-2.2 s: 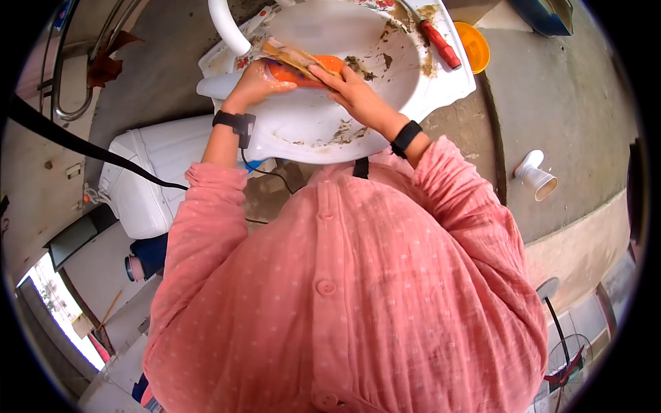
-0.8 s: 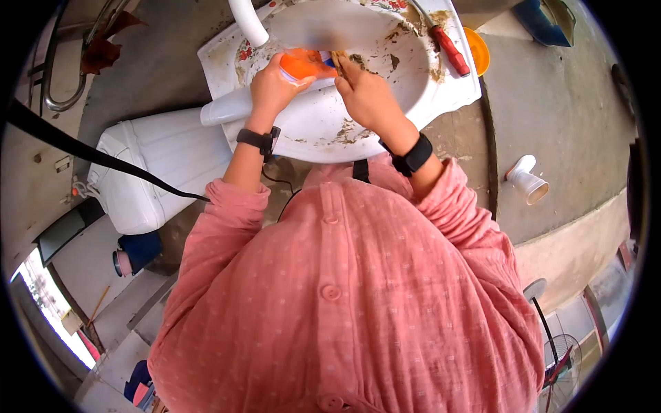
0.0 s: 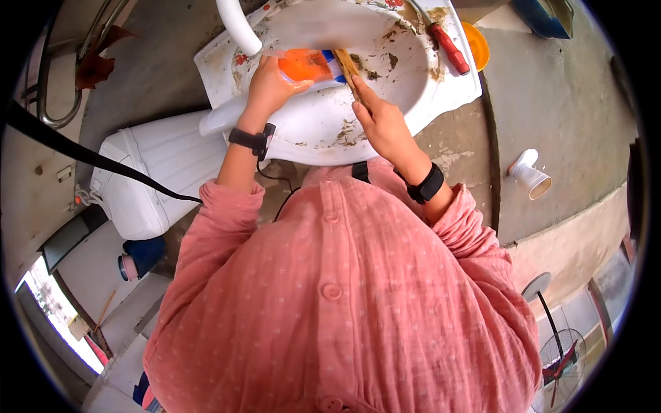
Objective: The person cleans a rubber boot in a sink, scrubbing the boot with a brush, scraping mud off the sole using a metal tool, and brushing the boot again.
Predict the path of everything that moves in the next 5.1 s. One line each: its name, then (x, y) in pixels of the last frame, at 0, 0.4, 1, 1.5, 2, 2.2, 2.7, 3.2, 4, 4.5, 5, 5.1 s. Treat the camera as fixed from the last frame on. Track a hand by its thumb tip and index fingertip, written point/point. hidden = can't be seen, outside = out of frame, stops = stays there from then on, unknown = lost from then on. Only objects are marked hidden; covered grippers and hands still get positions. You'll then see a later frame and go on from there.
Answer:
white rubber boot with orange sole: (297, 68) (291, 72) (295, 85) (292, 84) (293, 87) (298, 80) (293, 77) (297, 81) (293, 89) stops
wooden scrub brush with blue bristles: (347, 70) (314, 62) (312, 68) (295, 52) (294, 59) (321, 49) (309, 56) (338, 72) (332, 78) (322, 78) (330, 79) (330, 69)
left hand: (306, 82)/(280, 52) (304, 83)/(287, 58) (311, 96)/(290, 67) (309, 96)/(289, 67) (312, 96)/(292, 67) (310, 95)/(290, 65) (309, 92)/(289, 66) (304, 93)/(282, 70) (293, 104)/(277, 80) stops
right hand: (355, 107)/(356, 81) (322, 86)/(323, 65) (330, 99)/(329, 75) (316, 95)/(310, 68) (315, 98)/(313, 68) (331, 85)/(329, 59) (329, 96)/(327, 70) (345, 108)/(343, 83) (352, 115)/(345, 88) (340, 111)/(333, 85) (348, 112)/(345, 87) (342, 102)/(340, 79)

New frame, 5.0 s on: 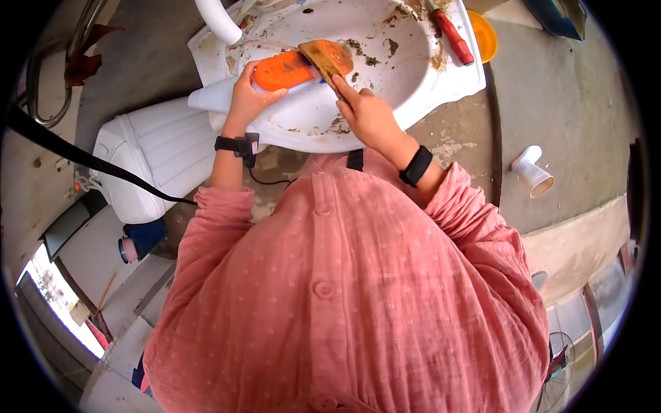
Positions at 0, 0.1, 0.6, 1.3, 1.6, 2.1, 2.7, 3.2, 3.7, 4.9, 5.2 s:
white rubber boot with orange sole: (281, 74) (283, 75) (285, 79) (286, 79) (290, 80) (302, 72) (310, 99) (298, 94) (304, 99) (299, 107) (300, 106)
wooden scrub brush with blue bristles: (323, 65) (324, 55) (330, 52) (330, 72) (355, 68) (379, 57) (352, 75) (349, 58) (322, 42) (303, 56) (318, 62)
left hand: (285, 91)/(270, 65) (286, 91)/(270, 65) (291, 97)/(272, 65) (293, 97)/(280, 60) (294, 100)/(281, 63) (305, 90)/(288, 58) (349, 60)/(315, 42) (294, 69)/(298, 51) (304, 72)/(300, 50) (298, 73)/(294, 55) (295, 73)/(291, 55)
right hand: (341, 100)/(339, 73) (336, 88)/(335, 65) (342, 85)/(342, 64) (357, 103)/(344, 87) (373, 98)/(368, 81) (377, 83)/(386, 80) (330, 91)/(339, 87) (344, 86)/(353, 69) (327, 79)/(330, 52) (318, 83)/(324, 56) (326, 93)/(330, 68)

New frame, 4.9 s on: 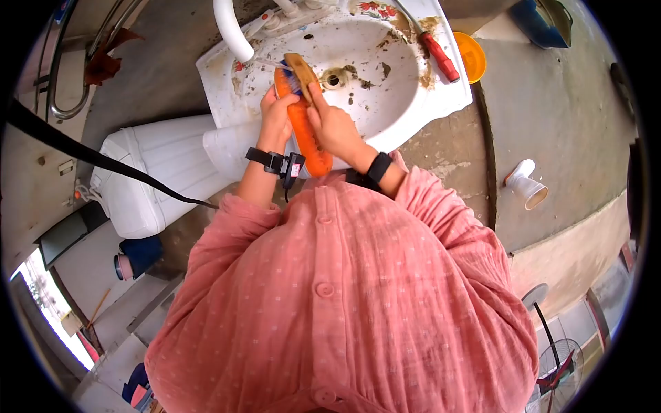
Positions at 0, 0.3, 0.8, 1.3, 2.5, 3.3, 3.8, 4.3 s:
wooden scrub brush with blue bristles: (304, 78) (317, 84) (326, 81) (323, 90) (297, 71) (298, 66) (297, 74) (310, 80)
left hand: (299, 94)/(295, 77) (296, 94)/(293, 78) (302, 94)/(299, 77) (300, 97)/(296, 79) (295, 95)/(288, 74) (299, 96)/(292, 76) (292, 92)/(286, 72) (290, 89)/(284, 69)
right hand: (317, 103)/(323, 79) (325, 113)/(328, 90) (332, 112)/(332, 88) (331, 122)/(333, 98) (314, 110)/(320, 79) (312, 105)/(316, 74) (308, 110)/(313, 79) (318, 114)/(325, 86)

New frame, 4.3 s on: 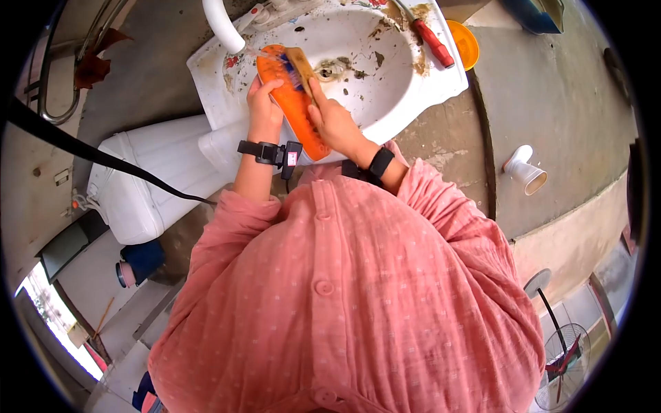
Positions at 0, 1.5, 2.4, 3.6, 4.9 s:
white rubber boot with orange sole: (291, 112) (298, 112) (297, 112) (263, 133) (275, 95)
wooden scrub brush with blue bristles: (303, 71) (291, 66) (314, 55) (323, 77) (287, 68)
left hand: (282, 81)/(276, 62) (293, 79)/(285, 59) (293, 87)/(285, 64) (208, 104)/(205, 93) (228, 68)/(251, 66)
right hand: (313, 105)/(319, 77) (314, 97)/(310, 68) (319, 82)/(318, 58) (334, 100)/(334, 85) (303, 107)/(304, 75)

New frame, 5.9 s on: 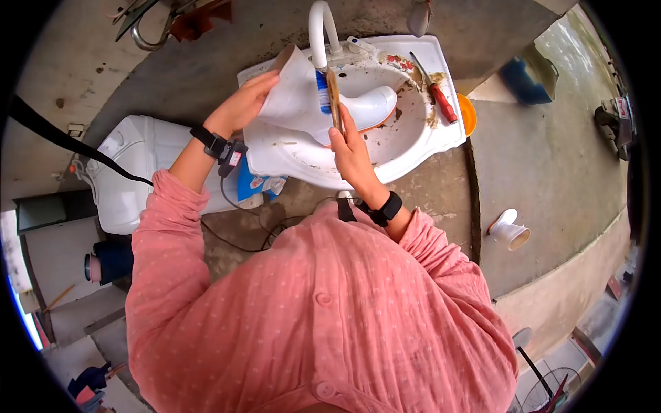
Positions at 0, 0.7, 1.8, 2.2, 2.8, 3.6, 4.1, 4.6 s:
white rubber boot with orange sole: (312, 105) (331, 112) (337, 111) (335, 108) (338, 122) (326, 115) (318, 114) (334, 108)
wooden scrub brush with blue bristles: (333, 98) (340, 105) (312, 106) (363, 96) (324, 100) (304, 114) (331, 98) (323, 119)
left hand: (277, 77)/(286, 78) (297, 78)/(324, 96) (281, 73)/(306, 84) (304, 109)/(313, 101) (288, 93)/(307, 96) (245, 73)/(291, 77) (282, 81)/(302, 86) (277, 57)/(305, 66)
right hand: (331, 131)/(343, 107) (341, 135)/(352, 108) (316, 146)/(326, 110) (360, 122)/(367, 100) (327, 144)/(333, 110) (320, 151)/(315, 118) (335, 119)/(337, 100) (337, 165)/(333, 128)

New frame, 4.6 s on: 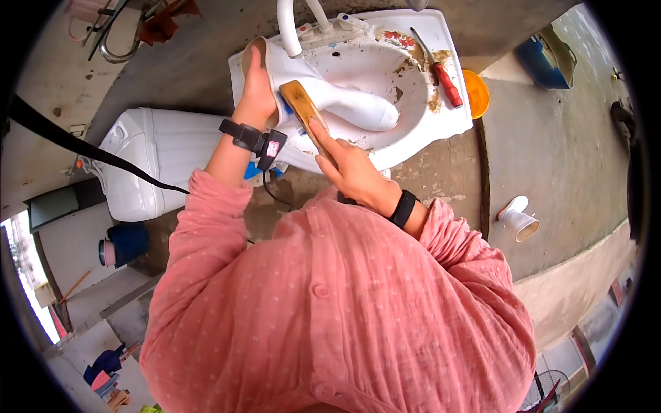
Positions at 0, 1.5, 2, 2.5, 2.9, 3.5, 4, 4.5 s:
white rubber boot with orange sole: (320, 93) (276, 115) (286, 108) (278, 111) (293, 94) (283, 112) (276, 123) (274, 128)
wooden scrub brush with blue bristles: (303, 109) (290, 86) (263, 135) (325, 91) (254, 127) (308, 78) (309, 77) (298, 87)
left hand: (254, 45)/(288, 50) (235, 82)/(255, 75) (181, 92)/(239, 74) (248, 116)/(250, 99) (254, 126)/(256, 111) (252, 140)/(256, 125) (245, 156)/(247, 144) (244, 160)/(245, 148)
right hand: (319, 158)/(314, 118) (302, 126)/(305, 94) (290, 175)/(276, 138) (325, 107)/(324, 91) (290, 158)/(272, 120) (318, 106)/(314, 80) (308, 105)/(309, 81) (304, 116)/(307, 91)

